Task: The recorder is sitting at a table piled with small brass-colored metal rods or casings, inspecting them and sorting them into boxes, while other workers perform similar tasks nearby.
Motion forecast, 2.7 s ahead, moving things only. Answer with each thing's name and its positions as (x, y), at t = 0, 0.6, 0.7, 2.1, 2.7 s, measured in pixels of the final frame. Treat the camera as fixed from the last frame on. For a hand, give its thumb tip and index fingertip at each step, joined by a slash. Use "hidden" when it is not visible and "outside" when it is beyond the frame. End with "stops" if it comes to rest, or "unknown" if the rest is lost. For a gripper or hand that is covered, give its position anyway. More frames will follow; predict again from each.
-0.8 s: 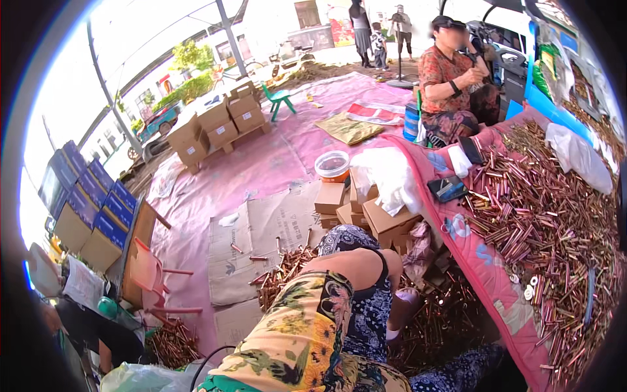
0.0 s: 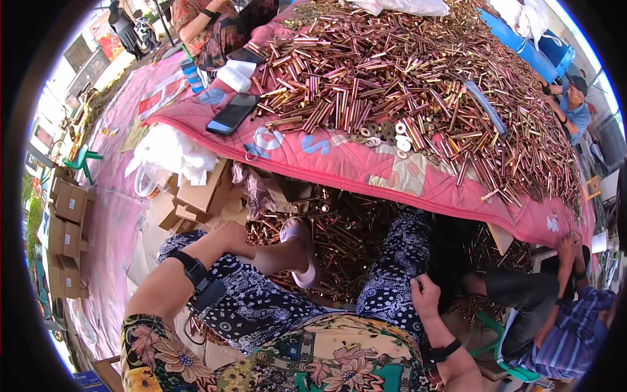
left hand: (253, 258)/(238, 244) (243, 253)/(229, 239) (242, 252)/(228, 237) (254, 254)/(252, 234) (294, 156)/(304, 154)
right hand: (414, 281)/(417, 285) (431, 333)/(431, 335) (426, 329)/(427, 330) (423, 316)/(424, 316) (460, 171)/(468, 178)

